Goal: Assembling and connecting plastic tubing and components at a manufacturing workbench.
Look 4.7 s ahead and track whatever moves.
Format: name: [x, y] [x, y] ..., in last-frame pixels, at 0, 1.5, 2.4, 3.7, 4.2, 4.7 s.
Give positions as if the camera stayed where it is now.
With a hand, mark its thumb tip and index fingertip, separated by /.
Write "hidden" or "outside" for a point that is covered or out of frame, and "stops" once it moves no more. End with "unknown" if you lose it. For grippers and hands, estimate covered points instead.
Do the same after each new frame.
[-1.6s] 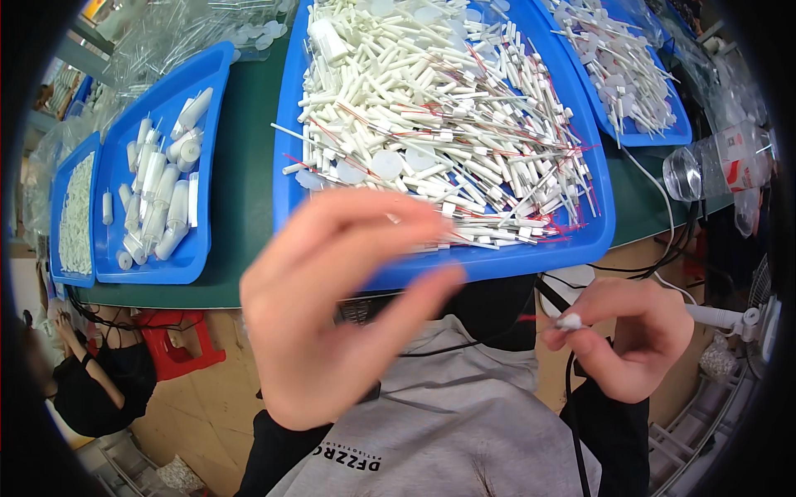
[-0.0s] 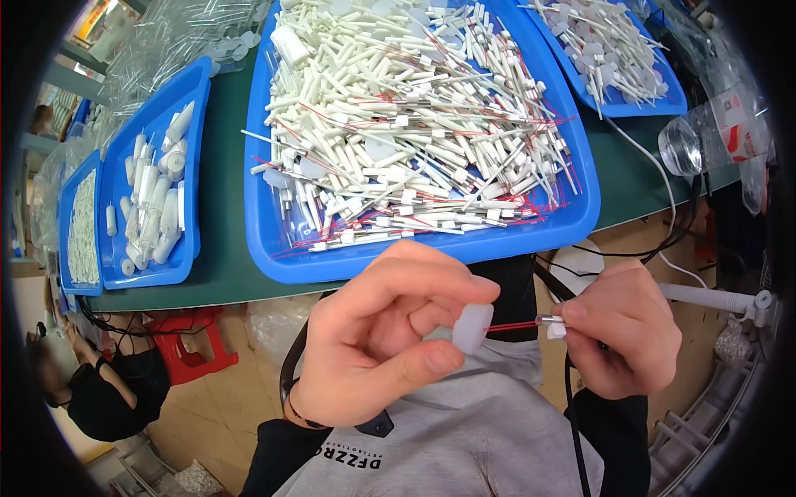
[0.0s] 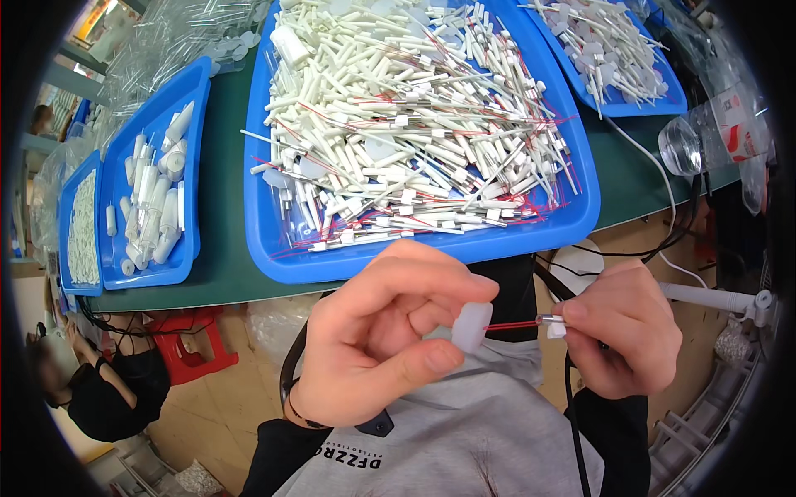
translucent round plastic cap: [470, 327] [500, 333] [499, 356] [498, 373] [497, 376] [499, 356]
thin tube with white connector and red wires: [551, 324] [522, 334] [525, 354] [518, 366] [516, 367] [522, 341]
left hand: [452, 371]/[479, 284] [486, 372]/[498, 299] [491, 373]/[494, 335] [481, 374]/[491, 353] [480, 367]/[494, 354] [486, 366]/[494, 336]
right hand: [545, 321]/[566, 308] [540, 346]/[533, 322] [513, 360]/[529, 336] [503, 376]/[523, 342] [498, 378]/[517, 346] [528, 349]/[532, 319]

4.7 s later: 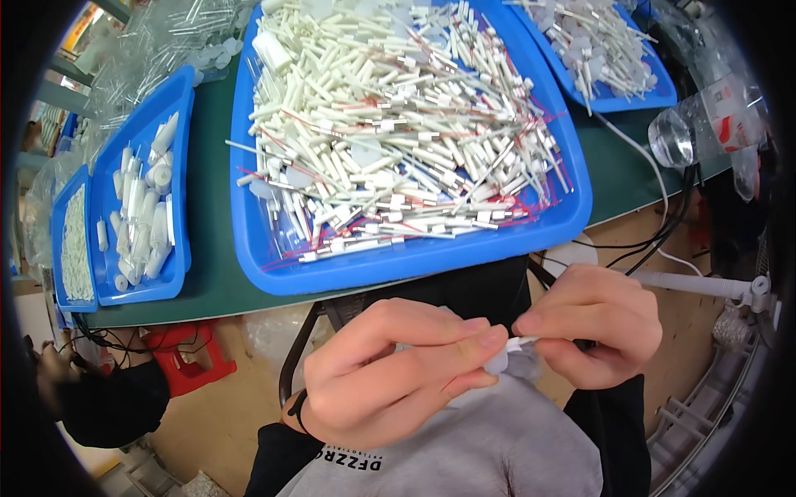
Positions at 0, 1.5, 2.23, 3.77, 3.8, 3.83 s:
left hand: [483, 370]/[490, 342] [384, 195]/[375, 137] [383, 195]/[369, 140] stops
right hand: [525, 351]/[528, 322] [465, 93]/[464, 66] [481, 54]/[488, 51] [431, 45]/[447, 42] [435, 37]/[449, 34] [439, 29]/[452, 26]

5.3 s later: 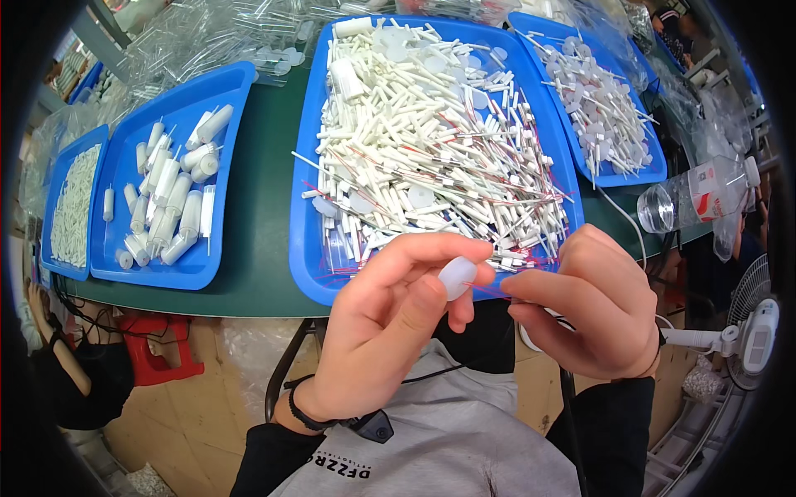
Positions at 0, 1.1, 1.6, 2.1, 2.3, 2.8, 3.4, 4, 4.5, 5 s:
translucent round plastic cap: [456, 277] [489, 311] [420, 325] [353, 334] [326, 332] [330, 315] [351, 325] [341, 313] [355, 314] [364, 321]
thin tube with white connector and red wires: [512, 298] [513, 314] [508, 361] [384, 323] [360, 323] [361, 307] [381, 319] [370, 305] [383, 306] [392, 310]
short white sleeve tube: hidden hidden hidden hidden hidden [458, 262] [460, 290] [472, 289] stops
left hand: [433, 282]/[475, 240] [483, 343]/[488, 276] [473, 372]/[487, 360] [374, 351]/[348, 320] [346, 353]/[308, 309] [345, 340]/[311, 291] [362, 347]/[334, 300] [360, 338]/[328, 291] [370, 336]/[342, 292] [376, 340]/[353, 297]
right hand: [514, 308]/[516, 285] [519, 329]/[526, 294] [505, 378]/[501, 362] [453, 276]/[446, 250] [448, 257]/[444, 227] [483, 266]/[474, 251] [485, 292]/[476, 275] [494, 291]/[487, 274] [493, 292]/[487, 279] [496, 288]/[492, 279]

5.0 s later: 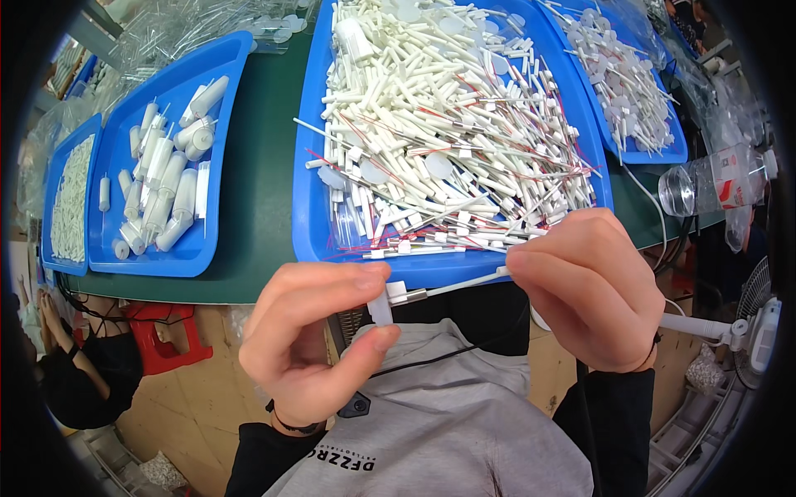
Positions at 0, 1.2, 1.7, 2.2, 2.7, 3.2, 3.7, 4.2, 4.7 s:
translucent round plastic cap: [379, 307] hidden hidden [588, 158] hidden hidden hidden hidden hidden
thin tube with white connector and red wires: [412, 294] [465, 323] [460, 324] [596, 181] hidden hidden hidden hidden hidden
short white sleeve tube: [504, 271] [488, 319] [501, 320] hidden hidden hidden hidden hidden hidden
left hand: [393, 328]/[367, 281] [428, 346]/[431, 344] [431, 349]/[431, 345] [434, 357]/[425, 303] [409, 325]/[426, 304] [411, 318]/[425, 292] [414, 316]/[432, 291] [417, 314]/[437, 292] [417, 315]/[439, 291]
right hand: [525, 269]/[525, 259] [491, 315]/[496, 308] [501, 323]/[501, 306] [616, 195]/[615, 171] [596, 138]/[600, 124] [565, 158]/[564, 136] [583, 121]/[571, 95] [569, 90]/[563, 88] [546, 104]/[543, 97]

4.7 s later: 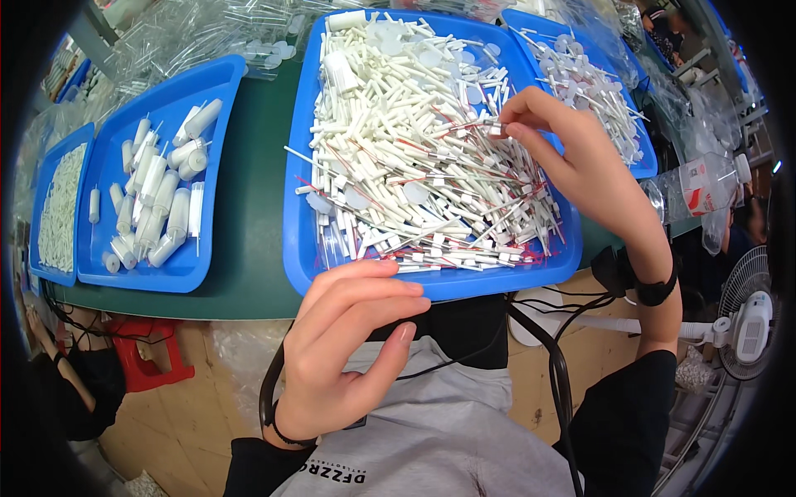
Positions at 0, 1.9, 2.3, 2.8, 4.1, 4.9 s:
thin tube with white connector and red wires: [494, 129] [628, 284] [614, 282] [501, 296] hidden hidden
short white sleeve tube: hidden [473, 303] [491, 314] [474, 303] hidden hidden
left hand: [398, 328]/[418, 305] [470, 313]/[467, 284] [483, 330]/[477, 299] [466, 311]/[465, 292] [462, 295]/[464, 271] [462, 294]/[461, 271]
right hand: [515, 131]/[513, 125] [607, 303]/[613, 255] [584, 289]/[597, 256] [512, 311]/[504, 282] [506, 129]/[506, 119] [478, 59]/[479, 62]

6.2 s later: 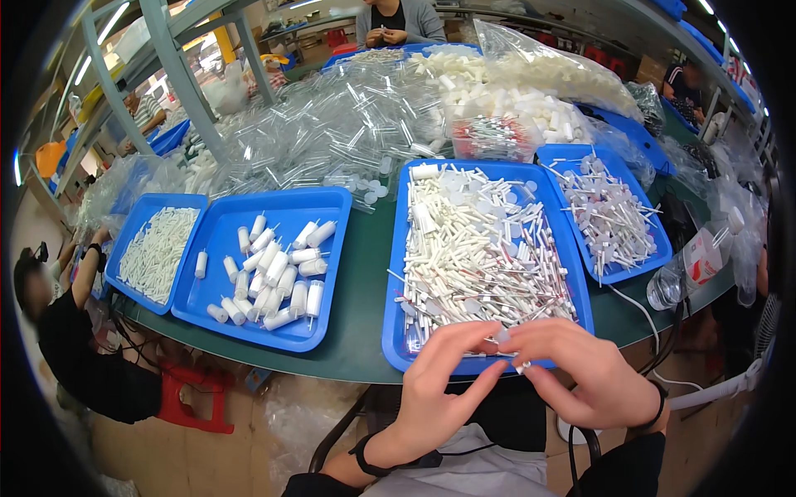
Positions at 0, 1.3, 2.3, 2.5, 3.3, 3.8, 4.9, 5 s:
thin tube with white connector and red wires: [522, 365] [556, 392] [543, 395] [541, 394] [530, 441] [523, 432] hidden hidden
translucent round plastic cap: [501, 335] [516, 383] [528, 394] [527, 395] [519, 416] [513, 429] hidden hidden
left hand: [492, 366]/[489, 326] [505, 400]/[515, 366] [516, 413]/[527, 377] [514, 414]/[526, 379] [513, 457]/[522, 445] [507, 441]/[515, 412] [493, 339]/[494, 312] [493, 340]/[494, 312]
right hand: [529, 374]/[521, 356] [547, 397]/[552, 380] [555, 406]/[550, 380] [545, 402]/[552, 382] [533, 455]/[532, 445] [537, 429]/[537, 410] [561, 234]/[562, 226] [554, 251]/[555, 243]

